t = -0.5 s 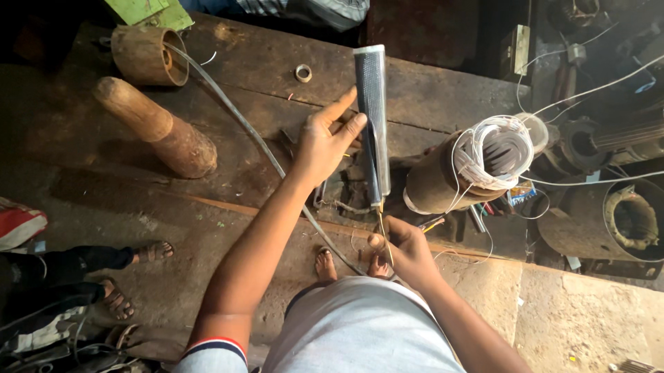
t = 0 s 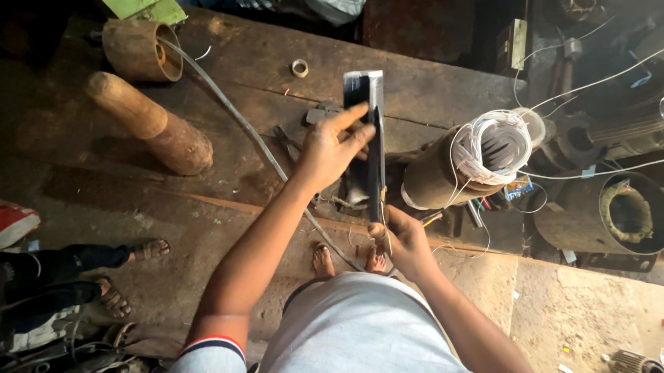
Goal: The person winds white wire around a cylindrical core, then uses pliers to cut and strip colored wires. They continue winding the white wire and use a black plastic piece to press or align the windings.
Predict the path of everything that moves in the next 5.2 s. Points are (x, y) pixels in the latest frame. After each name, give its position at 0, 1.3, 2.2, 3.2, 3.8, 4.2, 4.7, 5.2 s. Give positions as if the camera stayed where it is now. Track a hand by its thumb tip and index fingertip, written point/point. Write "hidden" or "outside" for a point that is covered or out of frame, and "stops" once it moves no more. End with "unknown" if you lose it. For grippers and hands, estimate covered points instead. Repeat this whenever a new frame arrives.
brass-handled scissors: (383, 197) (382, 185) (401, 185) (369, 182) (366, 179) (368, 161) stops
wide black rubber tape sheet: (361, 130) (393, 149) (304, 122) (316, 114) stops
narrow black tape strip: hidden (366, 195) (291, 144) (364, 150) (360, 154) (316, 196) (419, 232) (491, 232)
left hand: (369, 127)/(370, 108) (376, 141)/(372, 149) (274, 113)/(269, 116) (350, 150)/(342, 148) (350, 152)/(343, 150) (316, 195)/(315, 197) (419, 234)/(418, 233) (474, 238)/(460, 235)
right hand: (369, 228)/(372, 231) (378, 220)/(368, 227) (394, 216)/(388, 227) (361, 209)/(361, 222) (361, 200)/(360, 218) (359, 193)/(355, 183) (446, 246)/(444, 233) (520, 242)/(526, 229)

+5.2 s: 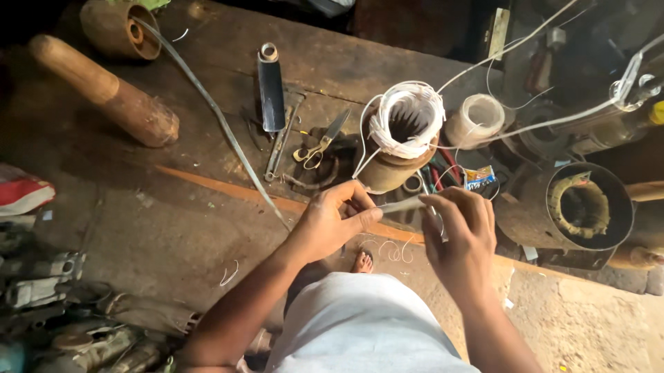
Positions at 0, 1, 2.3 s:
narrow black tape strip: (394, 207) (408, 233) (423, 238)
left hand: (379, 214)/(370, 210) (408, 235)/(409, 234) (419, 250)/(410, 234)
right hand: (422, 219)/(423, 203) (415, 244)/(413, 227) (441, 228)/(435, 225)

